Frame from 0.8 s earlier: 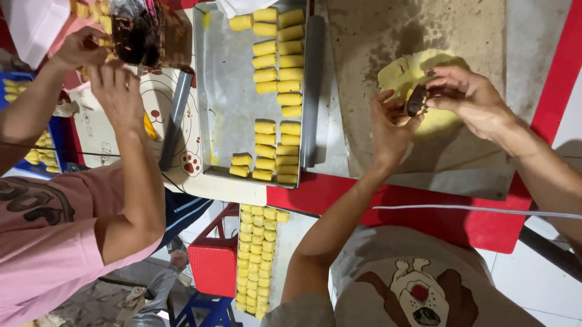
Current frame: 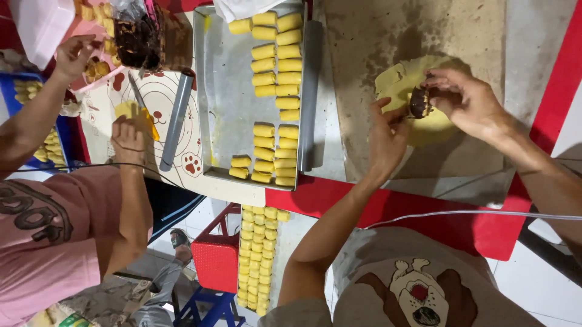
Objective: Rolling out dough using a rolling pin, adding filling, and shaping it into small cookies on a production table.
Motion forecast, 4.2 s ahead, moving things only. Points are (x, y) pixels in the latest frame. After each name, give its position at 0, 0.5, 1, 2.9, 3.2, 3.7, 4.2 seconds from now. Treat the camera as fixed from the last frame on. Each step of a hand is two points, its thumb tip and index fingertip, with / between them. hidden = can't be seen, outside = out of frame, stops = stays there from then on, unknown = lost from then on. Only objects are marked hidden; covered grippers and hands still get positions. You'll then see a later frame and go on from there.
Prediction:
chocolate-coated banana filling piece: (419, 102) (412, 102) (412, 102) (402, 100) (410, 107) (416, 113) (415, 114)
left hand: (405, 121)/(392, 101) (390, 88)/(380, 69) (353, 44)/(373, 34) (394, 131)/(378, 103) (401, 130)/(380, 96) (386, 137)/(376, 125) (382, 132)/(390, 107)
right hand: (435, 103)/(426, 72) (464, 49)/(451, 35) outside (399, 101)/(419, 71) (403, 105)/(422, 73) (422, 116)/(420, 78) (436, 107)/(427, 87)

